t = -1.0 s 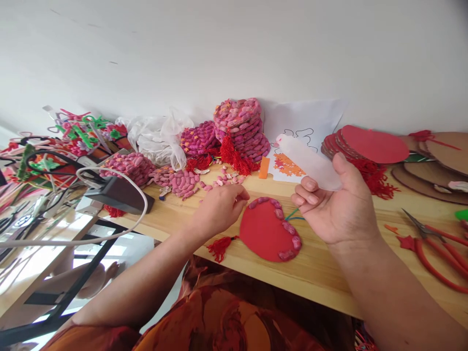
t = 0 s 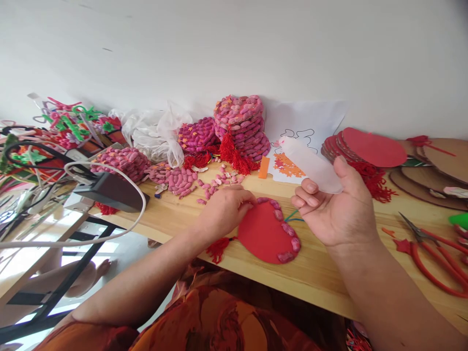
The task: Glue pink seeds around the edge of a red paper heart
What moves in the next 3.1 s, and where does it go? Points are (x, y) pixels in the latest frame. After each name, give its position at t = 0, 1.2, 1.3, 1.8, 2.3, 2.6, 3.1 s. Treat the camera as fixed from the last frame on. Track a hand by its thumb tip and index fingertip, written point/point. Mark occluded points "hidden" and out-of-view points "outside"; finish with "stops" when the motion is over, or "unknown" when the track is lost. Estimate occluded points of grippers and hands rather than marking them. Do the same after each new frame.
translucent glue bottle: (310, 164) (323, 165) (323, 165) (326, 163) stops
left hand: (249, 203)/(257, 205) (248, 200)/(256, 205) (240, 193)/(248, 195) (237, 239)/(230, 232) (240, 227)/(234, 231) (238, 216)/(234, 221) (203, 193)/(207, 197)
right hand: (335, 155)/(324, 172) (338, 160)/(333, 172) (338, 160)/(334, 172) (343, 159)/(332, 172) (345, 158)/(332, 171) (344, 160)/(333, 172) (343, 160)/(337, 174)

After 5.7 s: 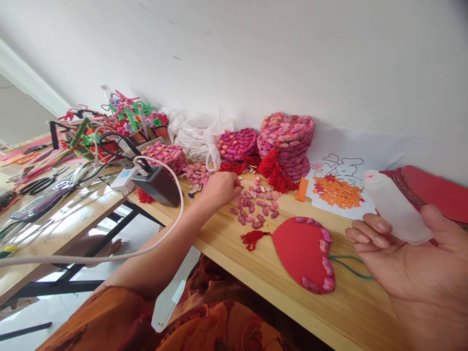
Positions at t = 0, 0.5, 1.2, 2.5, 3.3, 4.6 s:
translucent glue bottle: hidden (397, 207) (395, 210) (374, 221) (376, 221) (362, 222)
pink seed: hidden (241, 188) (297, 188) (300, 195) (299, 196) (299, 188)
left hand: (237, 188)/(238, 188) (235, 189)/(238, 190) (301, 188)/(288, 192) (302, 199)/(293, 196) (302, 200)/(293, 197) (302, 191)/(292, 190)

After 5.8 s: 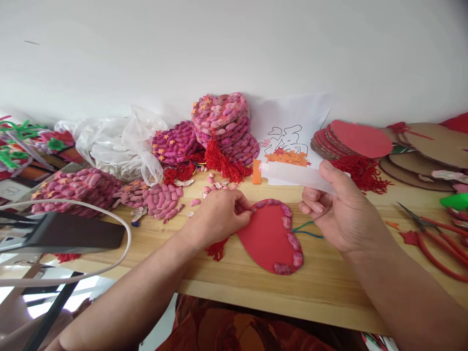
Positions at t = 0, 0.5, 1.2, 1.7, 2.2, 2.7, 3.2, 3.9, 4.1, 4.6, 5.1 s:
translucent glue bottle: (298, 175) (297, 175) (297, 176) (297, 176) (296, 176) (297, 176) (305, 172) (315, 172) (315, 173) (318, 173) (322, 169)
right hand: (319, 161)/(322, 181) (317, 161)/(323, 180) (316, 161)/(321, 180) (315, 162)/(321, 181) (315, 161)/(320, 180) (315, 161)/(321, 180) (321, 159)/(328, 180) (326, 164)/(329, 181) (323, 167)/(330, 182) (321, 168)/(329, 181) (327, 166)/(336, 179)

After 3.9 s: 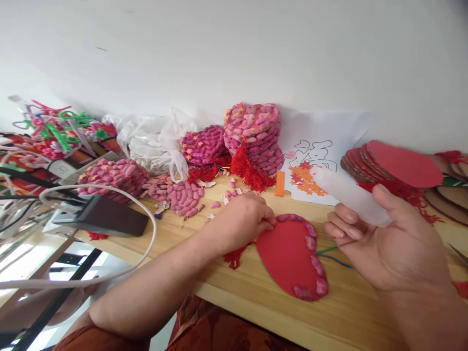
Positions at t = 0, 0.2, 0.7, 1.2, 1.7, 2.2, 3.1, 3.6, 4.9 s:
translucent glue bottle: (351, 195) (351, 196) (354, 196) (361, 193) (368, 191) (366, 193) stops
left hand: (271, 222)/(274, 228) (272, 222)/(273, 227) (270, 223)/(269, 229) (272, 224)/(268, 228) (269, 224)/(272, 226) (213, 200)/(218, 202) (218, 193)/(223, 191) (212, 192)/(218, 188) (208, 193)/(217, 188)
right hand: (366, 188)/(368, 207) (362, 191)/(368, 208) (360, 192)/(368, 207) (369, 191)/(376, 206) (383, 188)/(384, 204) (382, 188)/(382, 204) (372, 193)/(380, 206) (371, 193)/(380, 204) (375, 192)/(384, 205)

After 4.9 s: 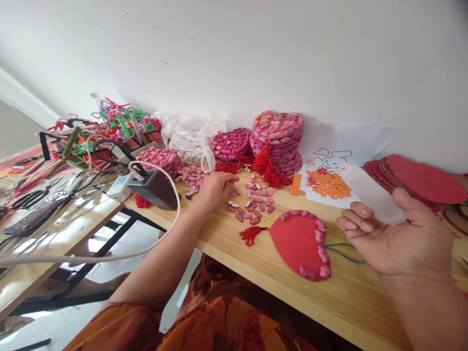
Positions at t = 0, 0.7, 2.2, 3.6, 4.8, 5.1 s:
translucent glue bottle: (372, 194) (372, 194) (343, 210) (341, 210) (350, 207) (350, 207)
pink seed: hidden (241, 190) (283, 182) (287, 186) (287, 192) (287, 193)
left hand: (231, 184)/(238, 181) (237, 189)/(240, 191) (284, 185)/(280, 188) (288, 190)/(283, 190) (288, 194)/(283, 193) (288, 196)/(283, 195)
right hand: (383, 194)/(391, 207) (383, 193)/(391, 207) (340, 212)/(353, 207) (334, 213)/(353, 208) (342, 209)/(360, 206) (345, 208)/(363, 207)

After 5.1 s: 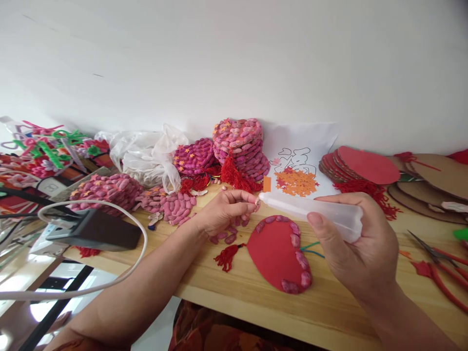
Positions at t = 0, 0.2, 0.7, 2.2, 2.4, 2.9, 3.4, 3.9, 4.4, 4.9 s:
translucent glue bottle: (312, 213) (314, 207) (330, 184) stops
pink seed: (257, 203) (260, 206) (282, 274) (275, 281) stops
left hand: (257, 207)/(254, 204) (259, 211)/(254, 207) (279, 271)/(280, 271) (270, 277)/(267, 278) (271, 278)/(266, 279) (270, 276)/(265, 279) (270, 277)/(270, 280) stops
right hand: (308, 215)/(323, 210) (317, 202)/(327, 204) (360, 173)/(331, 195) (350, 181)/(333, 193) (350, 181)/(333, 193) (350, 181)/(335, 195) (350, 180)/(333, 194) (349, 182)/(332, 192) (350, 181)/(333, 192) (350, 181)/(328, 188)

